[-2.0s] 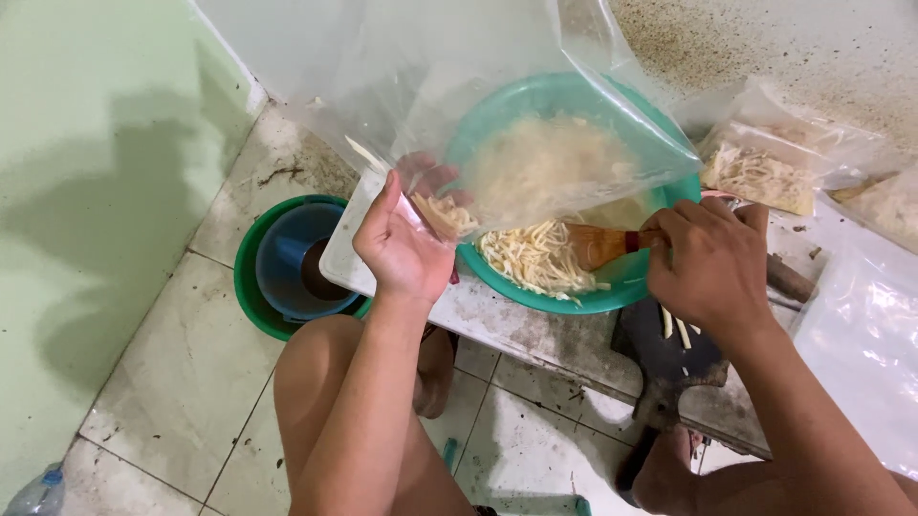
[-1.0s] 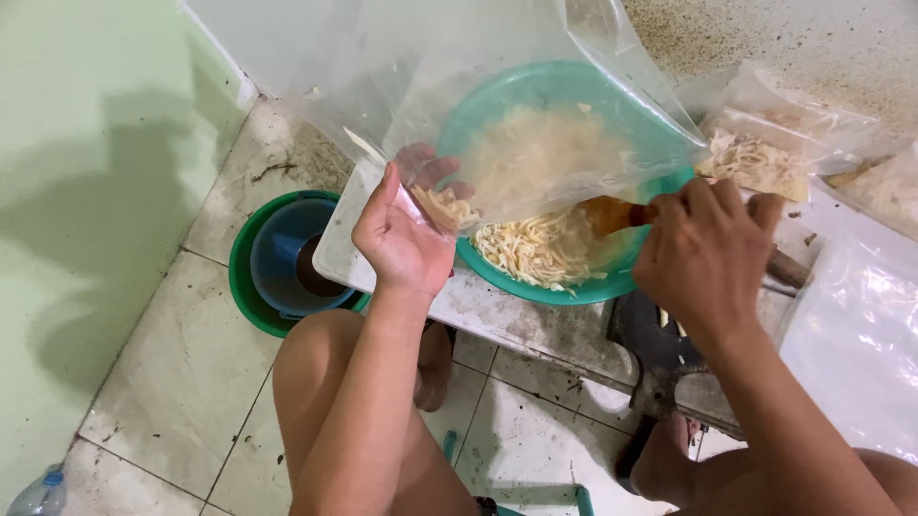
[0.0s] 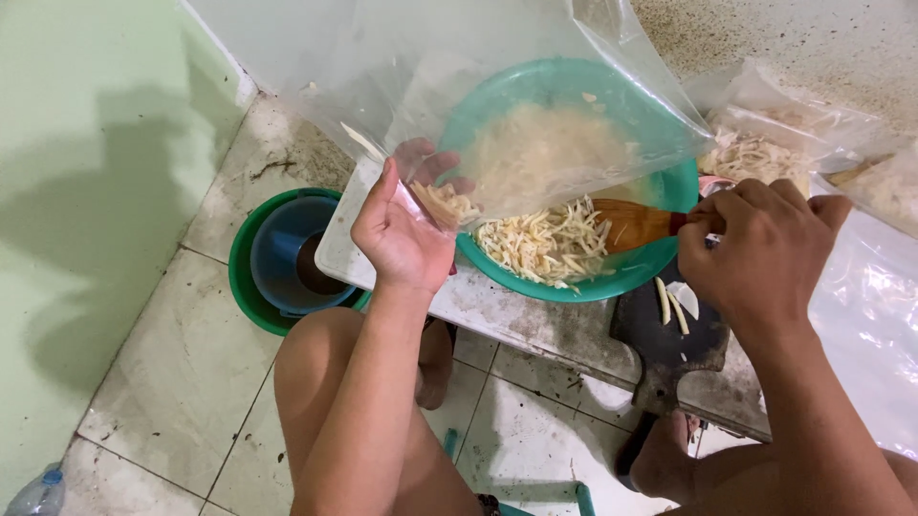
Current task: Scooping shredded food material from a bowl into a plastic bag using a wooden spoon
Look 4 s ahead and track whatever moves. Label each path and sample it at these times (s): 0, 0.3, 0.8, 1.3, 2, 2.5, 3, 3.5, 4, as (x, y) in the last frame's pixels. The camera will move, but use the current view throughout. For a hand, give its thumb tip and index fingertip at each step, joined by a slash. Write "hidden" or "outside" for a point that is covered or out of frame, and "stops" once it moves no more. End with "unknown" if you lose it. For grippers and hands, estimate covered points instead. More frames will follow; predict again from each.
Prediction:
clear plastic bag: (498, 107) (499, 109) (499, 106) (495, 102) (491, 101) (491, 107) (499, 105) (526, 104) (494, 93)
wooden spoon: (676, 224) (683, 217) (700, 203) (700, 205) (722, 215) (726, 219) (729, 224) (718, 237) (690, 233)
scoop of shredded food: hidden (591, 219) (608, 204) (606, 203) (624, 198) (627, 210) (632, 214) (616, 232) (607, 204)
left hand: (387, 167)/(420, 144) (388, 167)/(422, 145) (386, 166)/(422, 143) (385, 168)/(419, 145) (382, 167)/(418, 143) (408, 169)/(427, 152) (416, 170)/(426, 155) (442, 175)/(450, 161) (419, 166)/(431, 154)
right hand: (717, 209)/(710, 217) (721, 204)/(716, 205) (737, 194)/(740, 190) (733, 204)/(728, 203) (755, 222)/(735, 220) (762, 217)/(745, 216) (763, 229)/(751, 221) (740, 246)/(737, 238) (720, 260)/(711, 234)

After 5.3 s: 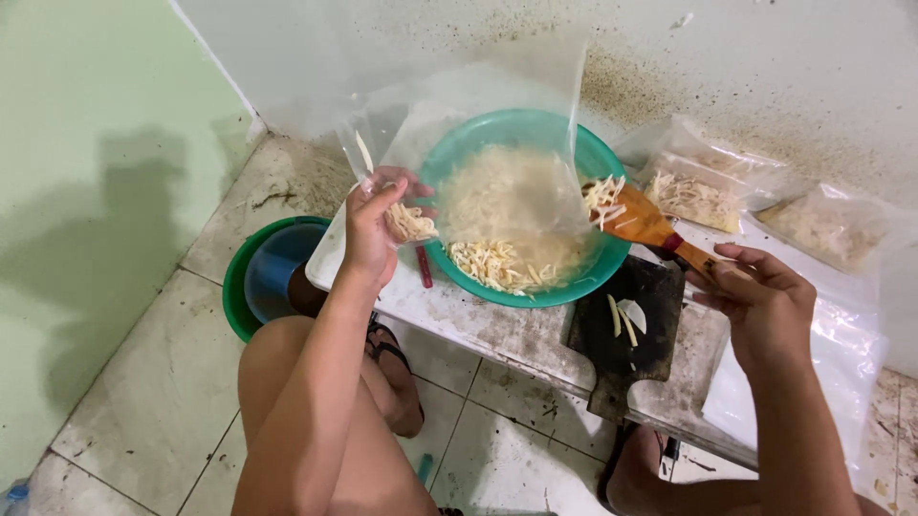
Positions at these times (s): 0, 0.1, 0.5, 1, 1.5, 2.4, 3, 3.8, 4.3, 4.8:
clear plastic bag: (470, 146) (470, 146) (469, 144) (466, 166) (493, 176) (627, 179) (653, 192) (643, 186) (666, 214) (666, 208)
wooden spoon: (671, 244) (666, 246) (665, 239) (709, 202) (719, 210) (661, 217) (706, 212) (683, 236) (687, 218) (678, 236)
scoop of shredded food: (604, 199) (597, 208) (595, 216) (621, 181) (615, 200) (539, 224) (553, 237) (539, 245) (550, 254) (540, 252)
left hand: (399, 187)/(409, 181) (401, 187)/(410, 183) (400, 188)/(412, 180) (400, 200)/(406, 196) (417, 202)/(425, 198) (512, 225)/(523, 194) (533, 239)/(542, 205) (533, 228)/(540, 203) (530, 207)/(562, 204) (528, 199)/(558, 204)
right hand: (726, 270)/(723, 252) (723, 269)/(722, 250) (727, 259)/(733, 249) (781, 229)/(785, 217) (793, 225)/(788, 211) (731, 231)/(759, 207) (799, 223)/(826, 211) (762, 239)/(784, 216) (768, 234)/(789, 214) (774, 237)/(792, 220)

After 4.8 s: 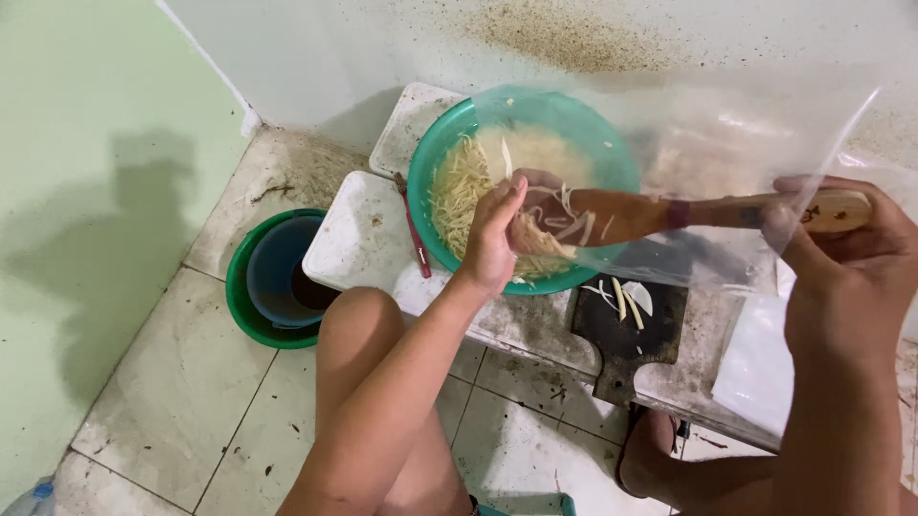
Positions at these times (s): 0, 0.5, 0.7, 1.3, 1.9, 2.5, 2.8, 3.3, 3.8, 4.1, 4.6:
clear plastic bag: (667, 183) (530, 117) (503, 101) (516, 106) (530, 112) (534, 117) (588, 133) (592, 126) (569, 114) (566, 114) (578, 119)
wooden spoon: (677, 214) (865, 173) (645, 207) (594, 228) stops
scoop of shredded food: (538, 236) (459, 188) (448, 172) (453, 174) (461, 175) (461, 177) (494, 192) (495, 198) (484, 192) stops
pinch of thin food shreds: (598, 292) (598, 292) (598, 292) (598, 292) (589, 287) (627, 267) (766, 182) (631, 127) hidden hidden hidden
left hand: (522, 183)/(555, 186) (414, 143)/(454, 139) (394, 136)/(427, 121) (401, 138)/(435, 122) (414, 145)/(448, 123) (422, 145)/(458, 124) (466, 156)/(497, 142) (470, 167)/(501, 150) (450, 160)/(484, 142) stops
right hand: (783, 208)/(802, 190) outside/(910, 209) (707, 231)/(708, 232) (683, 265)/(692, 261) (613, 296)/(614, 292) (655, 283)/(659, 277) (780, 199)/(793, 201) (664, 148)/(673, 147) (750, 159)/(751, 131) (729, 176)/(726, 164) (781, 109)/(798, 125)

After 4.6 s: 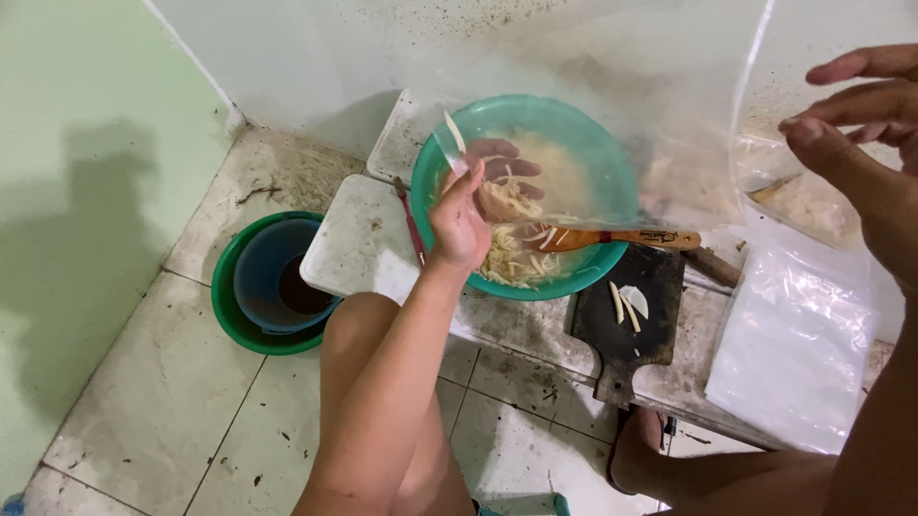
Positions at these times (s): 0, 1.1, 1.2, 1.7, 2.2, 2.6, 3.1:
clear plastic bag: (602, 126) (530, 97) (517, 94) (500, 83) (515, 96) (521, 100) (513, 105)
wooden spoon: (605, 236) (596, 236) (592, 240) (601, 179) (590, 169) (602, 209) (611, 216)
scoop of shredded food: (508, 199) (465, 174) (461, 174) (448, 168) (455, 172) (462, 174) (463, 177)
left hand: (479, 165)/(507, 148) (412, 151)/(445, 129) (403, 151)/(436, 128) (387, 151)/(418, 125) (395, 153)/(428, 128) (404, 155)/(435, 132) (404, 156)/(435, 134)
right hand: (797, 122)/(810, 137) (632, 252)/(659, 223) (618, 246)/(639, 228) (631, 170)/(638, 174) (626, 175)/(621, 173) (639, 209)/(633, 198) (650, 215)/(648, 210)

